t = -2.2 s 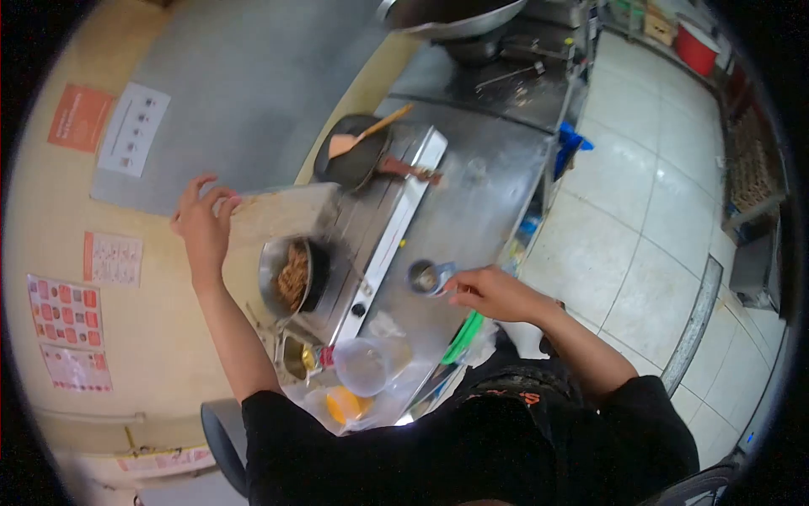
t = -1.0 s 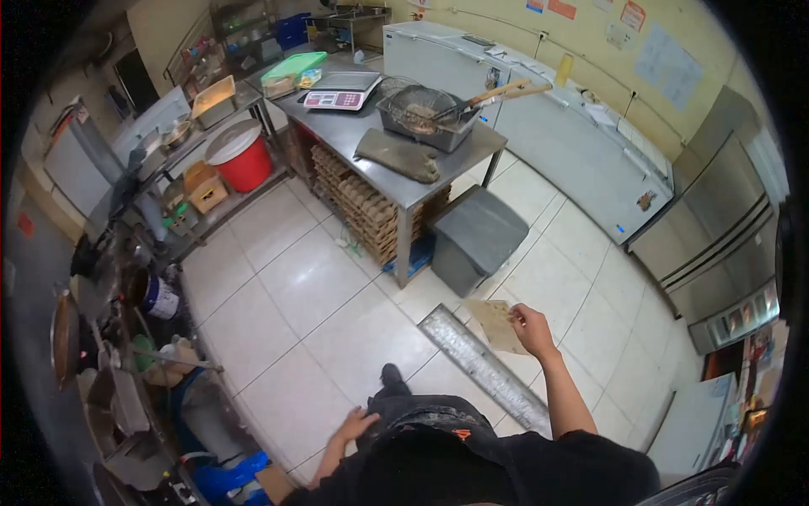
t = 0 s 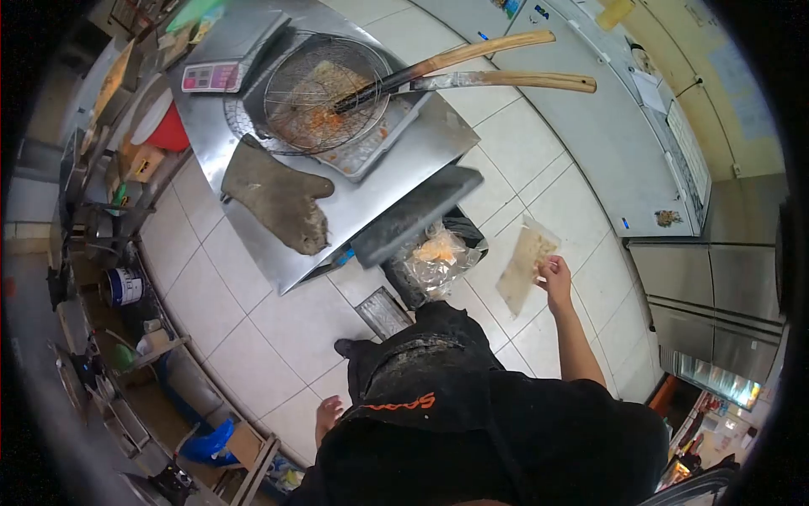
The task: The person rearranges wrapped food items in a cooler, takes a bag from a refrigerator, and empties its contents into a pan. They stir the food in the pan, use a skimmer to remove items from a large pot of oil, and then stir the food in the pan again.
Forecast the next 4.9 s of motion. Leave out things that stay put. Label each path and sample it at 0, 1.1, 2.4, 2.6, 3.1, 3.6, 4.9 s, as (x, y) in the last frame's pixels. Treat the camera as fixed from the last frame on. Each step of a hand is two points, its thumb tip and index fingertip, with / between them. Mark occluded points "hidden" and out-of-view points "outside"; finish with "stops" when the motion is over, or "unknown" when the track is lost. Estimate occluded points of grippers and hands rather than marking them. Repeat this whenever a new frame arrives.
wire mesh skimmer: hidden hidden (112, 421) (112, 421) (112, 424) (106, 443) (52, 383)
left hand: (331, 397)/(332, 397) (276, 402)/(275, 397) (140, 346)/(141, 345) (137, 356)/(137, 354) (173, 313)/(175, 310) (197, 375)/(201, 371) (79, 390)/(79, 390)
right hand: (541, 266)/(544, 259) (268, 357)/(276, 348) (95, 288)/(97, 289) (77, 332)/(83, 333) (99, 402)/(101, 397) (80, 397)/(83, 402) (40, 337)/(41, 341)

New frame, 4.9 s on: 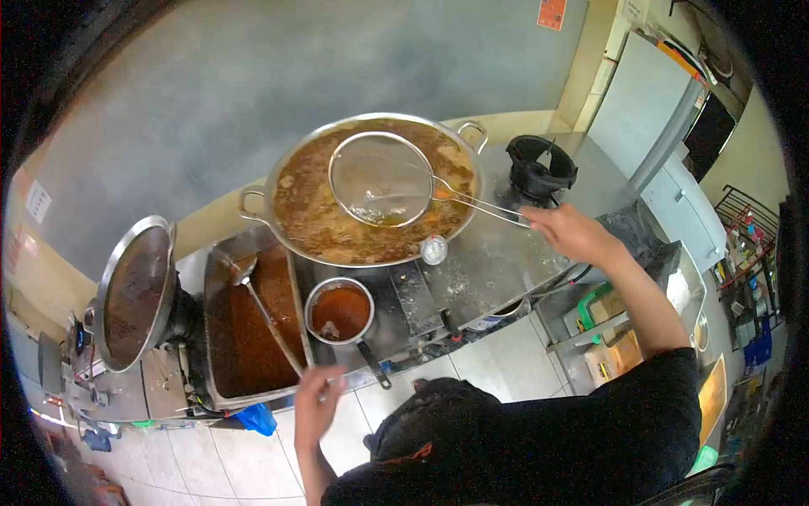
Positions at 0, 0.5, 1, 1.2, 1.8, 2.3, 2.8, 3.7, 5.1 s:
wire mesh skimmer: (382, 180) (441, 108) (446, 205) (421, 203) (420, 182) (405, 134) (450, 128) (388, 202) (417, 123)
dial probe thermometer: (434, 250) (434, 250) (434, 250) (434, 250) (434, 250) (440, 247) (439, 269) (345, 316) (418, 278)
left hand: (344, 382)/(343, 373) (401, 388)/(405, 382) (379, 436)/(379, 429) (382, 428)/(382, 421) (360, 424)/(358, 414) (443, 245)/(433, 239) (439, 262)/(427, 257) (337, 315)/(321, 312) (417, 266)/(407, 261)
right hand: (538, 226)/(522, 214) (545, 162)/(535, 154) (509, 198)/(509, 203) (479, 199)/(481, 202) (464, 178)/(469, 185) (509, 171)/(500, 167) (533, 166)/(529, 160) (432, 198)/(438, 206) (552, 199)/(538, 182)

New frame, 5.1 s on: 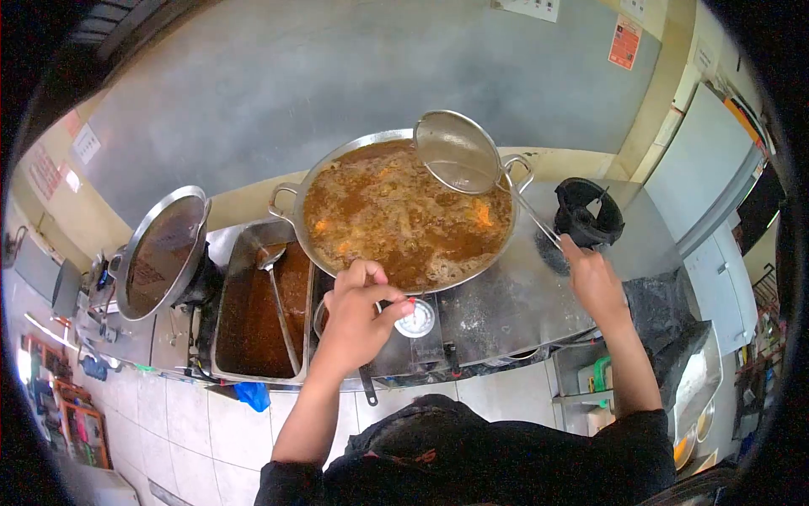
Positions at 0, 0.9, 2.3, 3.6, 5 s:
wire mesh skimmer: (458, 152) (453, 165) (215, 336) hidden hidden
dial probe thermometer: (415, 318) (445, 289) hidden hidden hidden
slotted metal spatula: hidden hidden (83, 320) (102, 283) (82, 268)
left hand: (408, 311)/(400, 302) (402, 400)/(405, 387) outside (107, 407)/(110, 408) (108, 395)/(111, 397)
right hand: (578, 264)/(568, 243) (525, 278)/(518, 270) (193, 457)/(199, 451) (100, 305)/(105, 297) (73, 273)/(75, 268)

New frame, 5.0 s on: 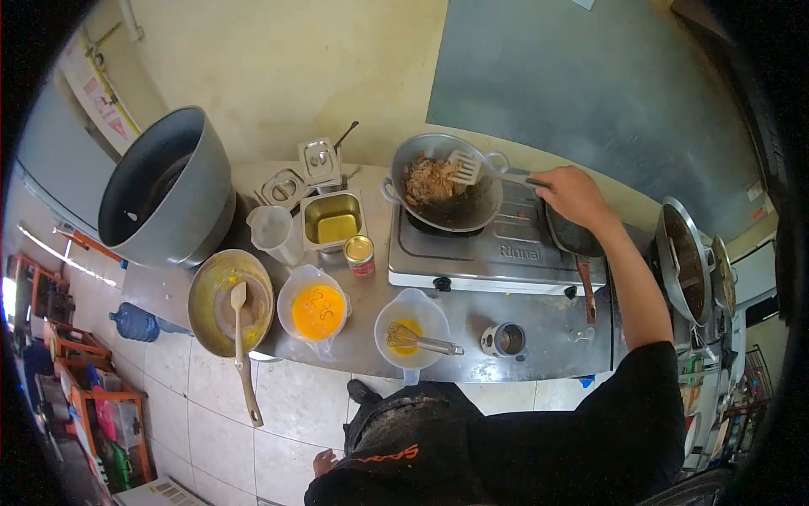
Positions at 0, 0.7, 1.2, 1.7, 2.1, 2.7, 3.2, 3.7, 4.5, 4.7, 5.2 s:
slotted metal spatula: (490, 173) (504, 168) (484, 199) (493, 162) (510, 162) (482, 203) (483, 209) (483, 209) hidden hidden hidden
clear plastic jug with whisk: (411, 331) (411, 331) (411, 331) (411, 331) (411, 331) (411, 331) (434, 335) (604, 358) (615, 314) (625, 328) hidden
left hand: (333, 446)/(334, 445) (333, 428)/(332, 424) (339, 412)/(340, 409) (336, 422)/(338, 419) (335, 427)/(338, 423) (375, 372)/(369, 360) (424, 368)/(412, 331) (588, 369)/(598, 347) (615, 338)/(613, 326) (619, 392)/(615, 383) (628, 460)/(624, 459)
right hand: (540, 194)/(537, 180) (551, 198)/(539, 178) (529, 207)/(521, 194) (538, 204)/(528, 185) (546, 191)/(538, 177) (529, 231)/(527, 213) (528, 333)/(534, 323) (540, 419)/(550, 412) (571, 494)/(569, 492) (580, 498)/(577, 497) (605, 497)/(596, 499)

